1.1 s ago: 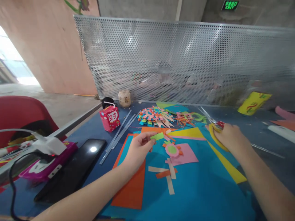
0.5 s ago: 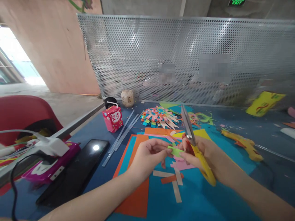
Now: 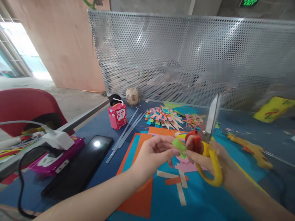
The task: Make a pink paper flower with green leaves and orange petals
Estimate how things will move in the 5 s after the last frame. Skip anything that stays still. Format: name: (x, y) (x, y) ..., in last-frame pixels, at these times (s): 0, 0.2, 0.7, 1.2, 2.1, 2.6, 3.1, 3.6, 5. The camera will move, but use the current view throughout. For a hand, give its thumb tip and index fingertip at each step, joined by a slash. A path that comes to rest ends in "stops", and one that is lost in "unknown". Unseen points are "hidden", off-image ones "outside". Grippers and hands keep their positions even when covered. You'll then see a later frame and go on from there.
scissors with yellow and red handles: (206, 141) (206, 142) (209, 145) (208, 148) hidden hidden (197, 162) stops
small green paper strip: (179, 147) (179, 148) (181, 148) (176, 144) (166, 134) stops
left hand: (183, 148)/(176, 145) (184, 149)/(176, 149) (186, 156)/(179, 155) (180, 145)/(175, 151) (170, 138)/(168, 143) (168, 138)/(165, 143) stops

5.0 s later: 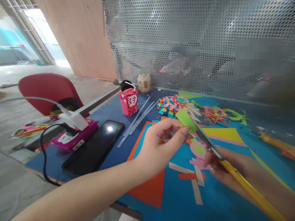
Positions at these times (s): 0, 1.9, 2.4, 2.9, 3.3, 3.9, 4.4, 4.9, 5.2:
scissors with yellow and red handles: (222, 160) (219, 161) (216, 156) (213, 151) (228, 147) (219, 156) (226, 151) (225, 146) (233, 144)
small green paper strip: (187, 121) (185, 122) (183, 121) (177, 118) (197, 141) (200, 147) (205, 157) (203, 154) (206, 154)
left hand: (188, 129)/(186, 136) (186, 128)/(185, 137) (187, 127)/(184, 136) (182, 121)/(176, 129) (196, 145)/(191, 152) (196, 156)/(192, 157) (194, 142)/(190, 147) (207, 154)/(196, 151) (207, 156)/(195, 153)

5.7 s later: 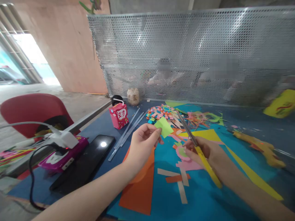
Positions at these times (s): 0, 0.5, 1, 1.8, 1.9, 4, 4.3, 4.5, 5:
scissors with yellow and red handles: (197, 146) (201, 148) (204, 150) (203, 149) (203, 150) (194, 159) (194, 161) (195, 161) (196, 158)
small green paper strip: (164, 127) (163, 129) (180, 150) (181, 148) (181, 148) (159, 126) (163, 129) (163, 129) (158, 127)
left hand: (162, 128)/(157, 133) (164, 131)/(158, 133) (180, 152)/(179, 148) (181, 143)/(175, 153) (180, 143)/(175, 151) (156, 127)/(156, 128) (160, 131)/(159, 132) (161, 129)/(159, 132) (150, 127)/(155, 128)
right hand: (181, 151)/(185, 146) (184, 148)/(187, 147) (184, 152)/(186, 150) (180, 152)/(189, 153) (181, 154)/(190, 154) (181, 163)/(183, 165) (180, 177)/(181, 168) (182, 174)/(181, 168) (184, 168)/(186, 170)

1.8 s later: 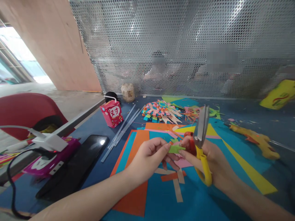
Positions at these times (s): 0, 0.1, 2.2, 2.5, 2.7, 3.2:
scissors with yellow and red handles: (199, 147) (199, 148) (190, 158) (190, 160) (191, 159) (192, 157)
small green paper strip: (176, 147) (176, 148) (151, 126) (156, 129) (155, 129) (151, 127)
left hand: (176, 143)/(170, 153) (175, 142)/(170, 151) (147, 127)/(148, 129) (152, 131)/(151, 132) (152, 129)/(151, 132) (142, 127)/(147, 128)
right hand: (175, 152)/(184, 152) (176, 154)/(185, 153) (176, 163)/(179, 164) (176, 177)/(177, 167) (177, 173)/(177, 167) (180, 168)/(182, 169)

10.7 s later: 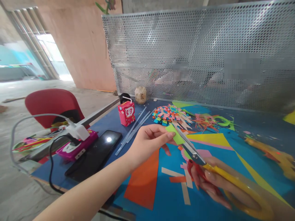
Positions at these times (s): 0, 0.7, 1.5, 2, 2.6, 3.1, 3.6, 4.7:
scissors with yellow and red handles: (203, 164) (203, 164) (215, 152) (222, 145) (222, 147) (223, 146) (223, 145) (228, 150)
small green paper strip: (175, 134) (176, 136) (179, 140) (183, 146) (188, 150) stops
left hand: (176, 132)/(172, 139) (178, 135)/(173, 142) (182, 137)/(175, 145) (184, 143)/(180, 149) (189, 152)/(189, 156) (191, 154)/(189, 158) (190, 152)/(189, 155) (195, 159)/(190, 159)

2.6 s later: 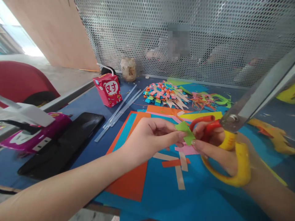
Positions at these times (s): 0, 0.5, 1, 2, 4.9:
scissors with yellow and red handles: (230, 127) (233, 126) (235, 124) (242, 130) (205, 145)
small green paper strip: (186, 132) (187, 134) (186, 132) (188, 133) (170, 113)
left hand: (187, 135)/(187, 140) (190, 138)/(187, 142) (189, 136)/(187, 140) (195, 144)/(188, 144) (173, 118)/(169, 125)
right hand: (189, 140)/(195, 135) (189, 141)/(195, 138) (192, 136)/(193, 135) (192, 139)/(200, 138) (187, 150)/(190, 154)

